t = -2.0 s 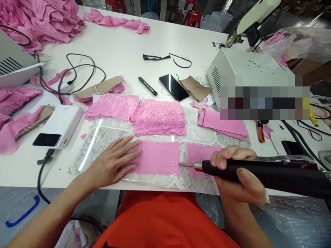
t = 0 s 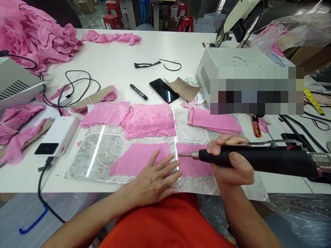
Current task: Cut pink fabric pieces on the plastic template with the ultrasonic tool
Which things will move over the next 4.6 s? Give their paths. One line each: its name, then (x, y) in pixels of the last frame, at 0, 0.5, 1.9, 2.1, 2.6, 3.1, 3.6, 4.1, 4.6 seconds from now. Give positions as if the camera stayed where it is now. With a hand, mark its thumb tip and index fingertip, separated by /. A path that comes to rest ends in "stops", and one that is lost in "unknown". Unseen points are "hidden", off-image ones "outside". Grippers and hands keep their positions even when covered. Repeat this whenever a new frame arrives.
black handheld ultrasonic tool: (261, 161) (273, 165) (279, 159) (287, 159) (308, 166) (323, 169) (330, 170) outside outside
left hand: (176, 189)/(181, 174) (176, 195)/(182, 180) (177, 165)/(181, 153) (177, 164)/(181, 153) (179, 167)/(182, 154) (180, 168)/(182, 154) (178, 166)/(182, 153) (175, 164)/(183, 152) (174, 163)/(183, 152)
right hand: (229, 154)/(228, 146) (242, 162)/(236, 152) (241, 148)/(245, 143) (252, 147)/(256, 142) (269, 151)/(273, 146) (279, 152)/(285, 148) (288, 154)/(294, 150) (295, 156)/(300, 152) (311, 170)/(313, 163)

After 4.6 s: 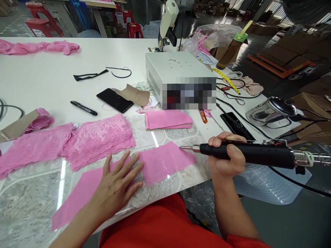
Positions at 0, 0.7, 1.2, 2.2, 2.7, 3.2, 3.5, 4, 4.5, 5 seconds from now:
black handheld ultrasonic tool: (253, 154) (267, 161) (282, 167) (294, 176) (236, 170) (198, 166) stops
layered pink lace and lining panel: (164, 161) (164, 161) (164, 161) (164, 161) (162, 152) (125, 179) (110, 187) (105, 192) (102, 194) (24, 132)
layered pink lace and lining panel: (85, 191) (85, 191) (85, 191) (85, 191) (85, 191) (85, 191) (102, 207) (101, 203) (98, 203) (20, 134)
right hand: (228, 148)/(228, 142) (241, 153)/(240, 147) (248, 157)/(248, 150) (260, 162)/(264, 156) unknown

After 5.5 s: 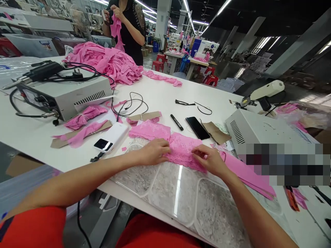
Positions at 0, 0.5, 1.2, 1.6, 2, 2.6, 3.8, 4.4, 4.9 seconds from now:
pink lace piece: (184, 145) (184, 145) (176, 176) (175, 179) (175, 180) (178, 175) (171, 176) (221, 197) (240, 212)
pink lace piece: (184, 147) (185, 147) (177, 179) (175, 182) (175, 182) (177, 178) (166, 187) (176, 180) (187, 181)
left hand: (167, 155)/(167, 153) (172, 148)/(172, 152) (162, 181)/(155, 187) (153, 187)/(152, 185) (152, 182)/(151, 187) (143, 188)/(148, 187) (151, 191)/(152, 185) (149, 186)/(154, 183) (187, 199)/(184, 196)
right hand: (192, 153)/(191, 152) (191, 156)/(189, 154) (185, 189)/(180, 188) (194, 192)/(191, 195) (193, 201)/(192, 203) (156, 185)/(155, 188) (160, 175)/(163, 179) (259, 209)/(255, 209) (247, 225)/(243, 220)

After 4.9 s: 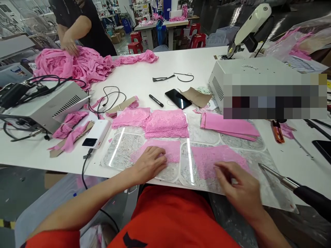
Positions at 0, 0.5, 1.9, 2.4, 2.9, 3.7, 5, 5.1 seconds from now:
left hand: (166, 164)/(166, 163) (168, 164)/(172, 160) (170, 156)/(169, 162) (165, 168)/(172, 160) (149, 165)/(161, 160) (192, 171)/(203, 171) (214, 116)/(212, 118) (216, 115)/(213, 117)
right hand: (217, 168)/(216, 166) (182, 164)/(181, 165) (178, 159)/(177, 164) (187, 169)/(180, 166) (204, 171)/(196, 168) (249, 167)/(244, 165) (233, 126)/(231, 123) (237, 125)/(233, 124)

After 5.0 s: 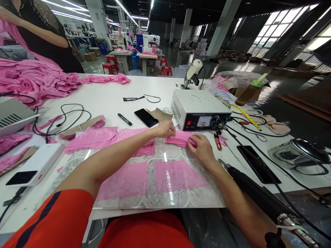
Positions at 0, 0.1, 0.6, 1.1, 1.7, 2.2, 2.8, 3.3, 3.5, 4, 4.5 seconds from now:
plain pink fabric piece: (180, 138) (180, 139) (178, 172) (186, 176) (171, 170) (169, 169) (169, 169) (168, 167) (168, 167) (181, 179) (185, 177)
plain pink fabric piece: (180, 138) (180, 138) (177, 171) (187, 175) (172, 169) (171, 168) (171, 168) (170, 166) (170, 166) (177, 172) (152, 170)
left hand: (174, 134)/(173, 136) (175, 134)/(173, 136) (164, 177)/(163, 180) (177, 180)/(176, 183) (201, 176)/(201, 179) (203, 176)/(203, 179) (204, 176)/(203, 179) (208, 185)/(202, 184) (205, 181)/(203, 184) (172, 161)/(169, 167) (141, 162)/(140, 168)
right hand: (189, 142)/(188, 140) (191, 141)/(189, 140) (197, 182)/(190, 180) (211, 182)/(208, 182) (212, 181)/(211, 184) (213, 180)/(212, 183) (211, 181)/(208, 183) (209, 180)/(208, 184) (209, 179)/(207, 183) (212, 182)/(211, 183) (159, 188)/(161, 181)

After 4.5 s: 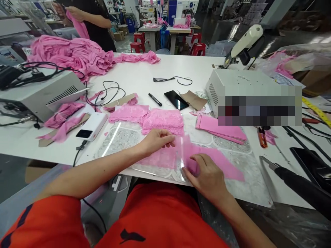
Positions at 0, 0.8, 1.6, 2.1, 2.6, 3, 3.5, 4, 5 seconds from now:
plain pink fabric piece: (217, 162) (217, 162) (217, 162) (217, 162) (217, 162) (217, 162) (217, 162) (217, 162) (204, 159)
plain pink fabric piece: (182, 148) (147, 151) (150, 153) (149, 149) (152, 148) (155, 149) (156, 146) stops
left hand: (175, 137)/(173, 143) (130, 154)/(128, 161) (127, 154)/(124, 160) (142, 159)/(146, 159) (139, 158)/(149, 153) (149, 169)/(161, 159) (148, 174)/(161, 163) (148, 178)/(161, 164) (183, 167)/(193, 157)
right hand: (187, 165)/(190, 160) (168, 162)/(162, 163) (161, 145)/(162, 147) (163, 154)/(160, 154) (178, 163)/(170, 160) (179, 172)/(173, 167) (179, 170)/(171, 163) (179, 169)/(173, 167) (236, 173)/(231, 162)

